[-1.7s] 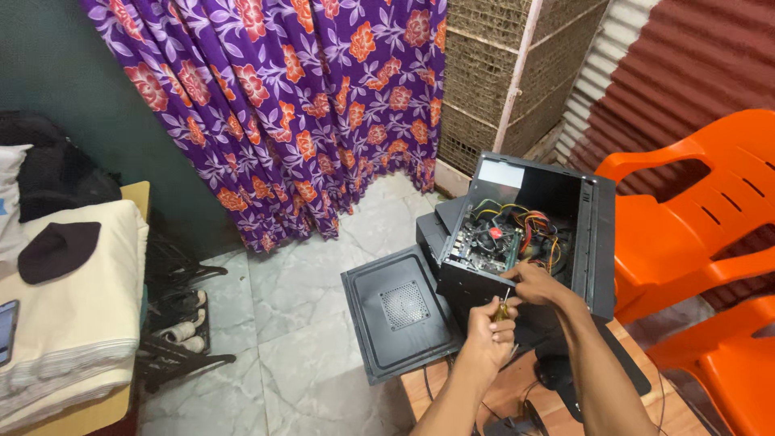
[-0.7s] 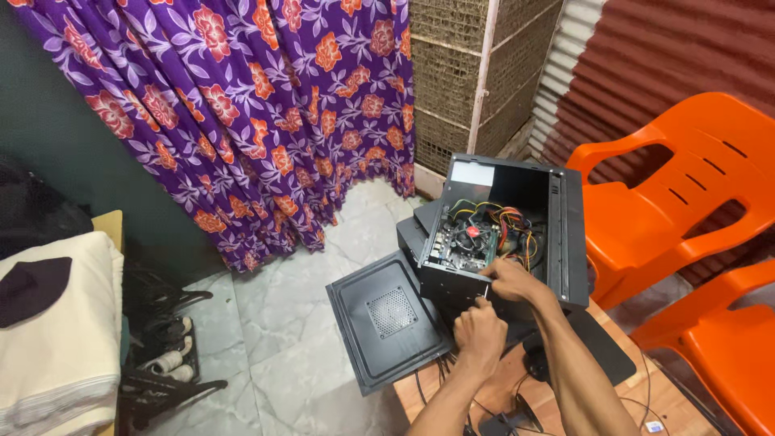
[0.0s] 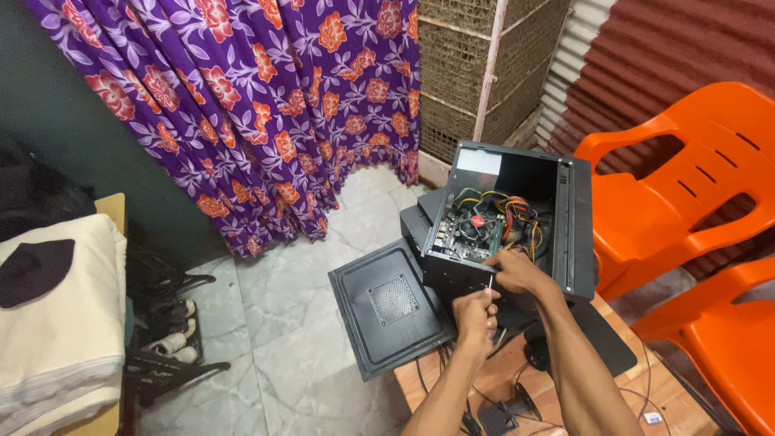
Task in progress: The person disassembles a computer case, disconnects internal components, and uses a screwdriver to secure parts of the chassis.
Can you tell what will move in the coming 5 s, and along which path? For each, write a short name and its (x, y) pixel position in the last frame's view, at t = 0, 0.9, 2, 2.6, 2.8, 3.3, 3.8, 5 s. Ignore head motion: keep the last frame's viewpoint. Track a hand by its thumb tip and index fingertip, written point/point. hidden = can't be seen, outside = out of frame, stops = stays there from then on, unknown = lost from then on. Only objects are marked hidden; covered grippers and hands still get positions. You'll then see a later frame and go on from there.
yellow-handled screwdriver: (489, 289) (491, 286) (491, 289) (488, 306) (489, 291) (460, 326) hidden (440, 353)
vented computer case side panel: (391, 306) (391, 306) (391, 306) (391, 306) (391, 306) (391, 306) (391, 306) (328, 234)
left hand: (487, 288)/(493, 294) (490, 285)/(497, 297) (489, 287)/(494, 295) (490, 292)/(496, 295) (495, 294)/(499, 296) (465, 335)/(463, 333) (441, 406)/(453, 379) (316, 271)/(311, 272)
right hand: (495, 278)/(480, 268) (503, 280)/(480, 269) (504, 280)/(479, 266) (502, 284)/(481, 267) (505, 281)/(480, 269) (501, 281)/(477, 258) (501, 305)/(519, 269) (366, 271)/(376, 260)

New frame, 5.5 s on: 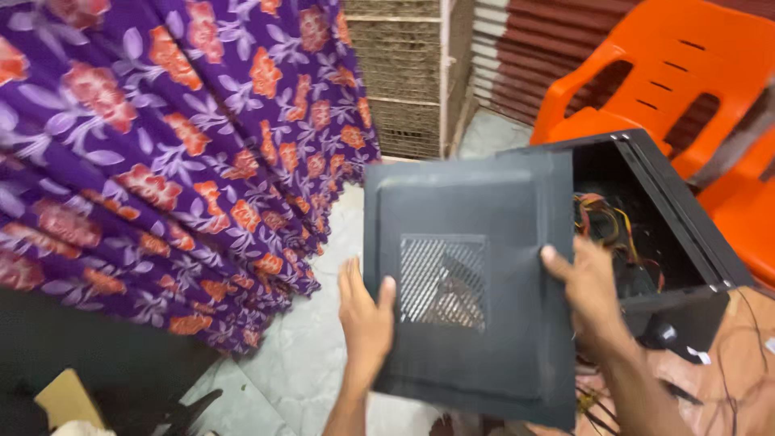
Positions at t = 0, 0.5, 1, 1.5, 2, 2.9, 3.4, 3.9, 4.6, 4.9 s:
vented computer case side panel: (470, 285) (563, 250) (583, 242) (591, 237) (600, 234) (597, 230) stops
left hand: (389, 283)/(370, 264) (478, 250)/(471, 227) (502, 248)/(490, 228) (514, 246)/(503, 222) (522, 245)/(507, 222) (516, 231)/(504, 215) (510, 229)/(505, 210) (533, 234)/(519, 207) (501, 195)/(476, 180) (516, 193)/(494, 175)
right hand: (538, 253)/(537, 248) (626, 222)/(628, 213) (636, 213)/(641, 205) (647, 208)/(652, 201) (650, 214)/(652, 214) (650, 219)/(659, 220) (662, 229)/(690, 205) (674, 232)/(689, 233) (677, 231)/(688, 233) (685, 242)/(684, 229)

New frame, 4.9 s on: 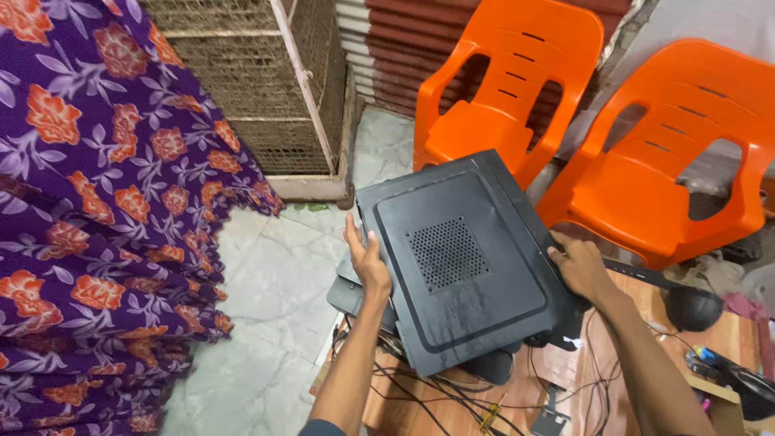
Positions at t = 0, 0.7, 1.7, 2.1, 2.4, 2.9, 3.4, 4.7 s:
left hand: (377, 235)/(353, 216) (402, 309)/(392, 307) (400, 305)/(385, 330) (398, 296)/(389, 319) (402, 300)/(383, 326) (405, 307)/(387, 329) (405, 304)/(394, 321) (370, 180)/(372, 182)
right hand: (550, 249)/(549, 233) (558, 287)/(572, 256) (562, 295)/(578, 261) (584, 285)/(580, 274) (575, 299)/(580, 276) (563, 310)/(582, 284) (569, 303)/(584, 285) (497, 188)/(522, 185)

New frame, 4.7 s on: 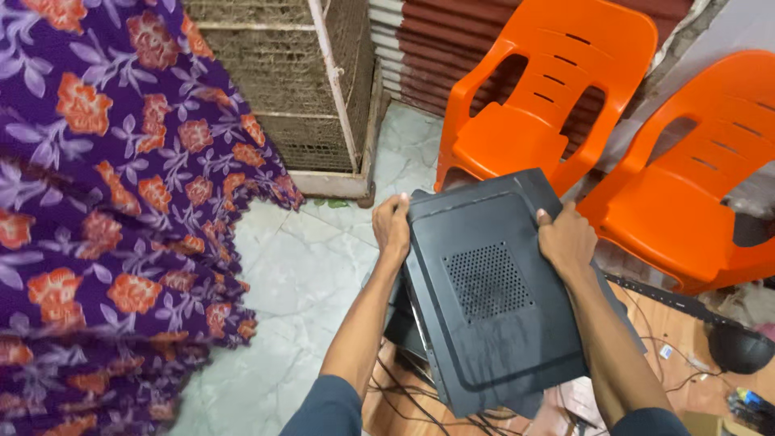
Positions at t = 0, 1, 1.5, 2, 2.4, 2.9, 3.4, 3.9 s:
vented computer case side panel: (499, 288) (496, 287) (519, 288) stops
left hand: (405, 196)/(405, 198) (453, 324)/(435, 294) outside outside outside outside outside outside
right hand: (539, 211)/(566, 209) (597, 288)/(613, 272) outside (756, 397)/(742, 387) (737, 377)/(733, 378) (692, 350)/(699, 349) (701, 346)/(703, 344) (727, 380)/(723, 380)

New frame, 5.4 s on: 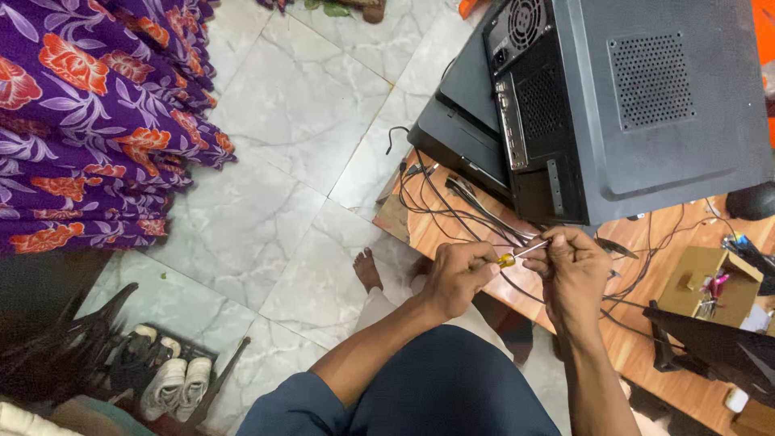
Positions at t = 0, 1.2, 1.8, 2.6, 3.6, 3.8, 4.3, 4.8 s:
yellow-handled screwdriver: (509, 259) (527, 205) (526, 202) (530, 201) (527, 206) (529, 200) stops
small metal screw: (549, 241) (563, 197) (565, 197) (568, 196) (565, 185) stops
left hand: (495, 266)/(490, 270) (518, 215)/(504, 217) (518, 213)/(507, 214) (526, 221)/(512, 220) (517, 224)/(508, 214) (505, 211)/(503, 211) (496, 203)/(493, 208) (499, 201)/(492, 212)
right hand: (558, 234)/(543, 235) (565, 202)/(560, 196) (567, 202)/(561, 198) (566, 203)/(560, 196) (550, 201)/(539, 200) (552, 201)/(537, 197) (533, 203)/(522, 187) (530, 198)/(519, 190)

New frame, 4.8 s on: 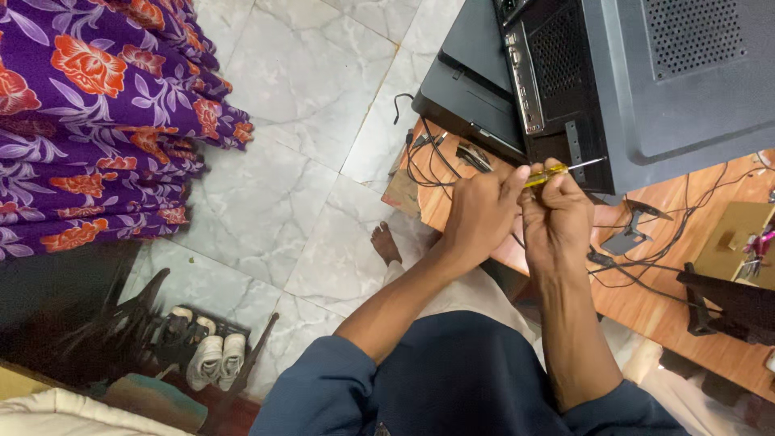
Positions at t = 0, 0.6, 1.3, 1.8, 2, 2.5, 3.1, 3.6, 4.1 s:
yellow-handled screwdriver: (555, 172) (559, 170) (573, 164) (571, 158) (549, 177) (568, 160) (687, 266) (687, 248) (684, 241)
left hand: (525, 177)/(518, 189) (553, 173)/(543, 173) (566, 173)/(565, 154) (563, 184)/(562, 177) (563, 180)/(559, 177) (561, 174)/(555, 160) (696, 267)/(686, 264) (696, 251)/(687, 246) (696, 247)/(683, 239)
right hand: (560, 171)/(547, 163) (568, 164)/(549, 167) outside outside outside outside outside (768, 190)/(767, 186) (753, 180)/(751, 179)

